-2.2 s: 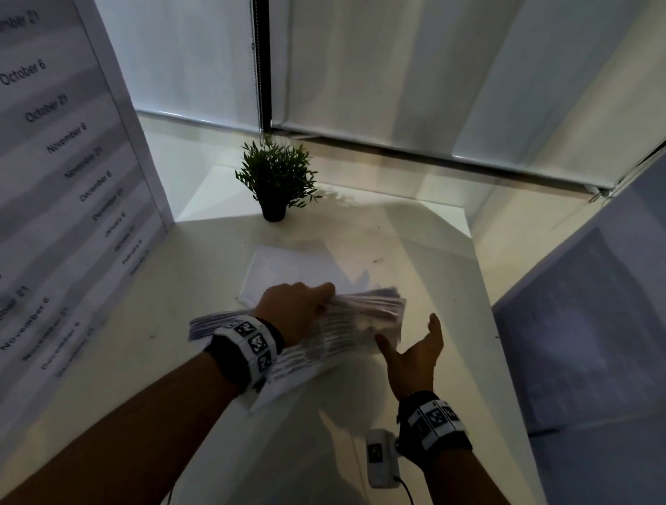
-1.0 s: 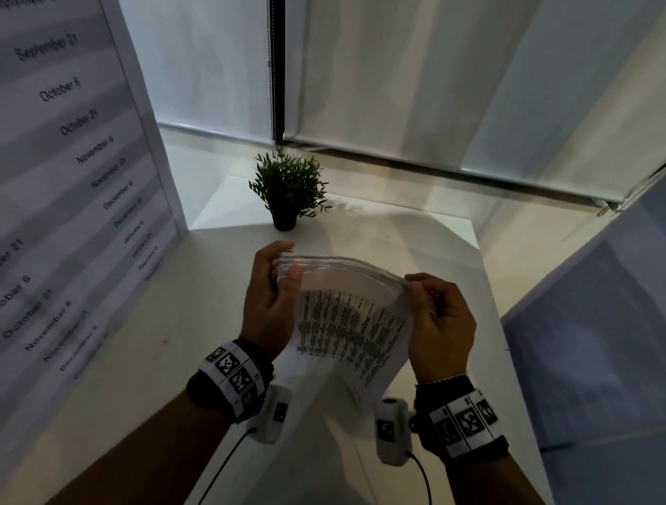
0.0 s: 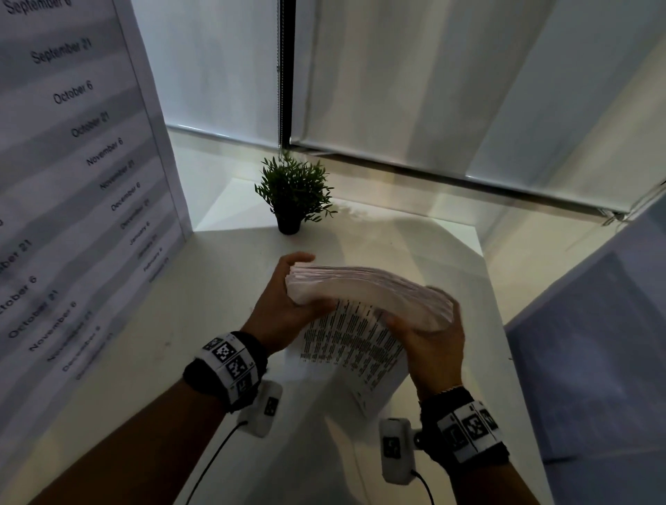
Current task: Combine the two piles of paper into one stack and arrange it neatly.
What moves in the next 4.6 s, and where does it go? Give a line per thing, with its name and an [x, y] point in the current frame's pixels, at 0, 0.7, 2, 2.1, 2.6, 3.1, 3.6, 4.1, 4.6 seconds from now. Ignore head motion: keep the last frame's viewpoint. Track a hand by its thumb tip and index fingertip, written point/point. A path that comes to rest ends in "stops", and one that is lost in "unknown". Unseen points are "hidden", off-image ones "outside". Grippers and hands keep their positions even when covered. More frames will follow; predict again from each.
thick stack of printed paper: [359, 327] [357, 328] [349, 331] [353, 332] [351, 300] [353, 323] [342, 320] [342, 317] [357, 327]
left hand: [334, 298]/[314, 262] [323, 315]/[319, 283] [321, 339]/[316, 314] [314, 330]/[316, 308] [310, 283]/[296, 280] [323, 317]/[297, 293] [269, 285]/[278, 260] [316, 292]/[306, 276] [306, 279]/[303, 263]
right hand: [387, 319]/[419, 291] [467, 301]/[441, 282] [367, 343]/[384, 321] [376, 336]/[391, 320] [385, 305]/[391, 304] [373, 332]/[394, 308] [371, 336]/[389, 311] [378, 315]/[388, 296] [419, 299]/[424, 292]

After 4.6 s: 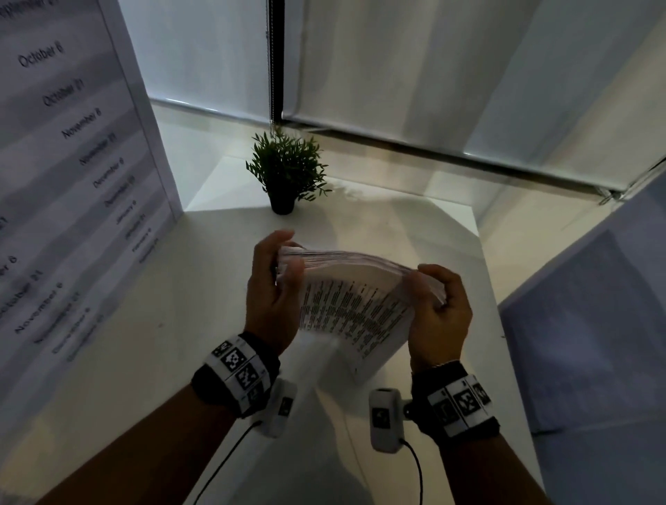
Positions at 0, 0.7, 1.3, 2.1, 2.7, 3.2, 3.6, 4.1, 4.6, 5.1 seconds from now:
thick stack of printed paper: [352, 305] [351, 301] [354, 298] [349, 311] [354, 306] [338, 311] [346, 308] [344, 309] [342, 311] [337, 261]
left hand: [298, 256]/[296, 240] [286, 238]/[299, 233] [317, 273]/[309, 258] [321, 311]/[316, 292] [318, 326]/[312, 317] [309, 309]/[292, 293] [300, 278]/[288, 259] [278, 268]/[277, 247] [338, 264]/[307, 204] [275, 226]/[272, 231]
right hand: [415, 277]/[420, 269] [418, 281]/[425, 265] [397, 289]/[408, 275] [375, 319]/[391, 296] [369, 313]/[381, 302] [362, 330]/[376, 313] [381, 299]/[404, 269] [428, 269]/[426, 251] [374, 292]/[381, 279] [389, 273]/[473, 259]

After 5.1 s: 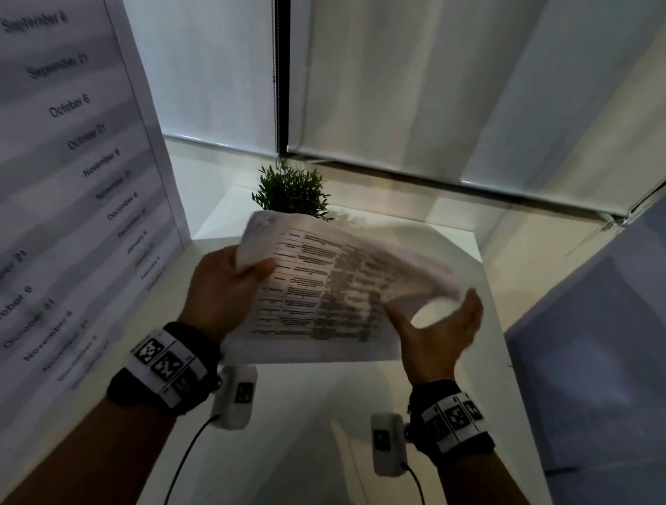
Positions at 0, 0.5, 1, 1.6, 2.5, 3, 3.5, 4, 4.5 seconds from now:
thick stack of printed paper: [335, 292] [335, 267] [330, 326] [338, 337] [335, 338] [334, 342] [332, 342] [335, 344] [316, 341]
left hand: [275, 258]/[272, 263] [261, 294]/[271, 283] [280, 281]/[284, 268] [288, 291]/[283, 275] [312, 335]/[305, 311] [307, 338]/[298, 320] [306, 344]/[296, 318] [301, 353]/[297, 333] [302, 321]/[287, 323]
right hand: [386, 303]/[470, 288] [395, 282]/[404, 266] [384, 323]/[385, 306] [386, 312]/[396, 305] [357, 348]/[373, 323] [361, 351]/[375, 327] [352, 347]/[375, 319] [350, 360]/[363, 343] [352, 342]/[352, 342]

